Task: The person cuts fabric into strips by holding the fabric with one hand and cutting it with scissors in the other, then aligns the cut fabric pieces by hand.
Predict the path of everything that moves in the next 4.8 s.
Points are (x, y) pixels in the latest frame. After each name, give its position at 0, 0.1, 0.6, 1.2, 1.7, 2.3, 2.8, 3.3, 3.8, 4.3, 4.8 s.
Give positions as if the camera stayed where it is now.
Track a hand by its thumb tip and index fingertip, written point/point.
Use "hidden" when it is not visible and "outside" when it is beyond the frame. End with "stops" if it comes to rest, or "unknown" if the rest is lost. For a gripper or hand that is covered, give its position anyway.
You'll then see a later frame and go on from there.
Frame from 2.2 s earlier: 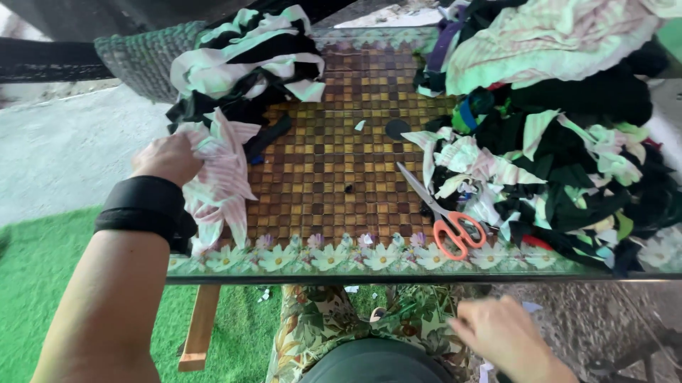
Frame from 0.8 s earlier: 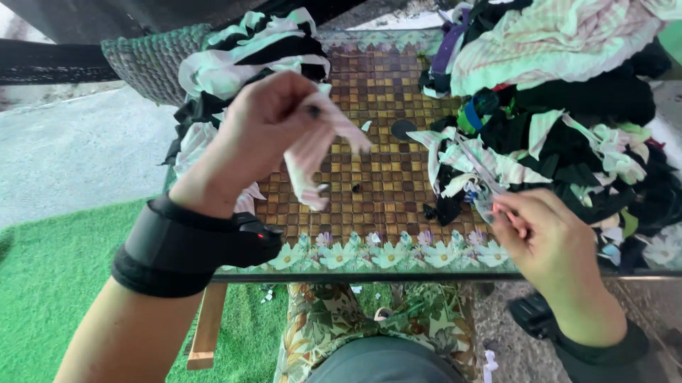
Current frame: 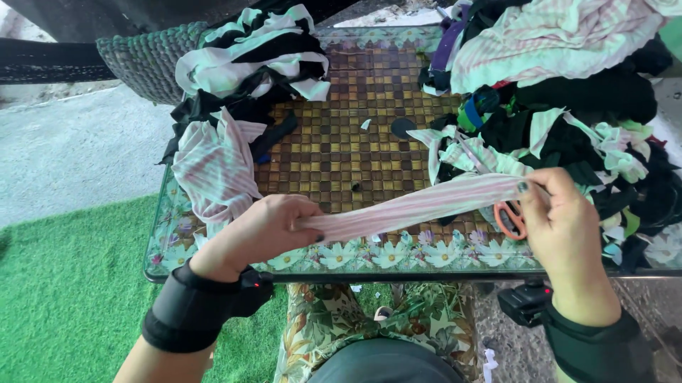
pink striped fabric strip: (416, 207) (419, 204) (424, 217) (424, 217) (431, 222) (425, 222) (434, 215) (273, 157) (111, 209) (246, 235) (256, 234)
pink striped fabric strip: hidden hidden hidden hidden hidden hidden hidden (394, 213) (285, 173) stops
bundle of knotted black and white fabric strips: (254, 55) (254, 55) (254, 55) (254, 55) (254, 55) (254, 55) (254, 55) (254, 55) (254, 55) (254, 55) (232, 49)
left hand: (321, 238)/(325, 222) (306, 232)/(312, 217) (320, 215)/(324, 208) (343, 227)/(339, 227) (252, 188)/(246, 182) (341, 204)/(344, 201) (339, 179)/(337, 176) (187, 112)/(191, 110) outside/(25, 153) (213, 158)/(221, 157) (236, 181)/(231, 172)
right hand: (522, 187)/(528, 183) (529, 189)/(540, 188) (494, 225)/(499, 206) (476, 262)/(487, 255) (526, 229)/(529, 223) (519, 239)/(526, 229) (523, 233)/(536, 225) (479, 241)/(485, 233) (415, 263)/(418, 230) (292, 204)/(279, 166) (283, 69)/(260, 10)

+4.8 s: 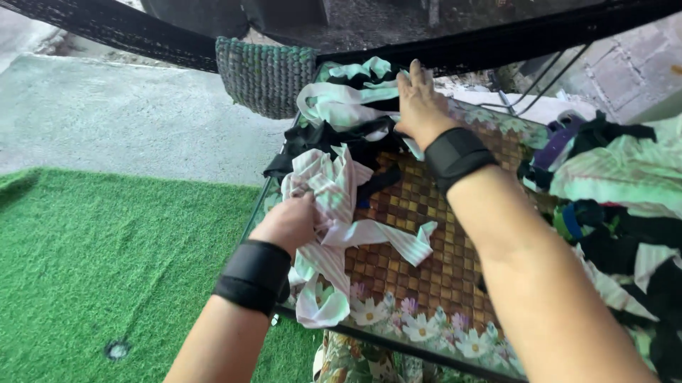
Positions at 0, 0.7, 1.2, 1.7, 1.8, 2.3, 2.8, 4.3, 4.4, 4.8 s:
pink striped fabric strip: (318, 277) (312, 274) (313, 280) (312, 265) (311, 264) (386, 197) (638, 197) (384, 151) (366, 168) (276, 336)
bundle of knotted black and white fabric strips: (357, 98) (453, 132) (494, 179) (506, 175) (514, 176) (526, 186) (616, 199) hidden (505, 180) (488, 180)
left hand: (315, 217)/(310, 206) (303, 216)/(304, 203) (299, 223)/(304, 208) (297, 221)/(301, 214) (297, 220)/(302, 213) (409, 162)/(386, 170) (666, 252)/(665, 205) (403, 150)/(414, 119) (390, 165)/(395, 142) (253, 272)/(220, 280)
right hand: (395, 128)/(397, 73) (457, 163)/(450, 147) (518, 202)/(509, 185) (578, 181)/(576, 174) (619, 155)/(616, 147) outside outside unknown

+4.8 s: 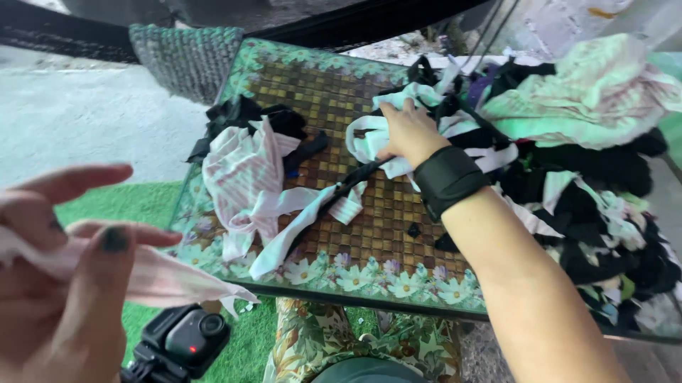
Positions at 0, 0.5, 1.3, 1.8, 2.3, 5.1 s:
pink striped fabric strip: (149, 277) (134, 325) (189, 307) (199, 308) (204, 266) (343, 171)
bundle of knotted black and white fabric strips: (410, 133) (429, 121) (448, 142) (445, 135) (455, 143) (455, 150)
left hand: (111, 219)/(75, 230) (99, 295)/(60, 300) (164, 278)/(137, 276) (177, 282)/(153, 284) (166, 229)/(175, 214) (418, 78)/(421, 50)
right hand: (382, 158)/(381, 104) (438, 112)/(431, 95) (505, 116)/(509, 92) (463, 111)/(462, 106) outside (633, 45)/(643, 44)

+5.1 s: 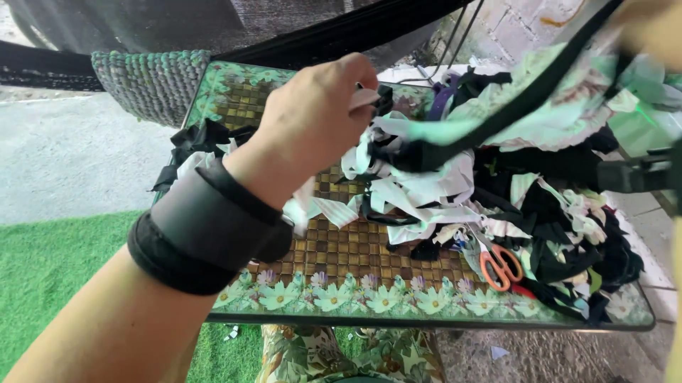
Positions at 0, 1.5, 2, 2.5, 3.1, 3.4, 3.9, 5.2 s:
pink striped fabric strip: (302, 202) (390, 18) (275, 147) (235, 188) (224, 236) (238, 184) (364, 151) (392, 167)
bundle of knotted black and white fabric strips: (416, 170) (409, 162) (415, 174) (410, 167) (403, 154) (406, 144) (427, 140) (442, 139)
left hand: (368, 108)/(368, 81) (402, 24)/outside (274, 13)/(279, 24) (251, 67)/(236, 73) (208, 185)/(210, 165) (230, 168)/(205, 152) (375, 87)/(374, 103) (377, 165)/(372, 158)

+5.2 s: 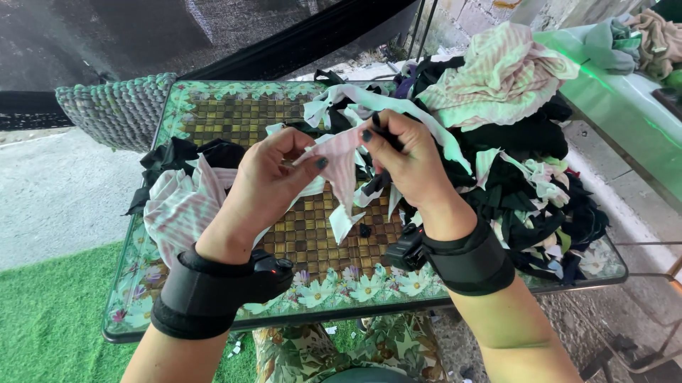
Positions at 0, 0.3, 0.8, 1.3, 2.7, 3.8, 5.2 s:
pink striped fabric strip: (339, 162) (318, 173) (126, 156) (278, 182) (295, 179) (218, 209) (202, 152)
bundle of knotted black and white fabric strips: (384, 128) (374, 132) (353, 136) stops
left hand: (323, 162)/(317, 156) (300, 144)/(301, 132) (10, 87)/(15, 84) (216, 180)/(195, 158) (298, 187)/(293, 129) (133, 192)/(143, 192) (240, 157)/(242, 148)
right hand: (365, 135)/(365, 139) (332, 172)/(328, 151) (319, 201)/(319, 198) (285, 167)/(283, 170) (329, 173)/(318, 167) (395, 160)/(390, 160) (353, 188)/(356, 172)

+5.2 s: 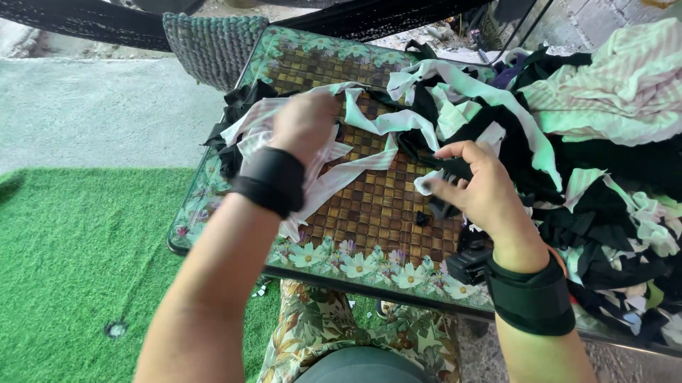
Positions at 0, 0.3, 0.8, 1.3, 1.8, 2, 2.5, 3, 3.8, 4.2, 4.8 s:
pink striped fabric strip: (346, 172) (337, 169) (454, 121) (435, 235) (407, 243) (413, 247) (409, 246) (413, 254) (423, 256) (415, 267) (406, 270)
bundle of knotted black and white fabric strips: (453, 117) (462, 113) (472, 113) (468, 119) (460, 122) (466, 118) (466, 124) (464, 124) (467, 126) (467, 126) (460, 127)
left hand: (323, 115)/(326, 107) (396, 142)/(391, 142) (434, 122)/(429, 122) (410, 240)/(417, 228) (411, 248)/(414, 242) (408, 252)/(409, 246) (406, 253)/(411, 245) (411, 258)/(417, 240) (404, 271)/(402, 259) (400, 270)/(404, 262) (401, 251)/(398, 253)
right hand: (436, 174)/(443, 158) (458, 171)/(465, 165) (476, 163)/(472, 145) (455, 224)/(455, 219) (427, 247)/(430, 240) (432, 251)/(430, 238) (425, 256)/(428, 239) (428, 250)/(430, 239) (444, 244)/(445, 239) (432, 255)/(434, 243) (418, 286)/(414, 278)

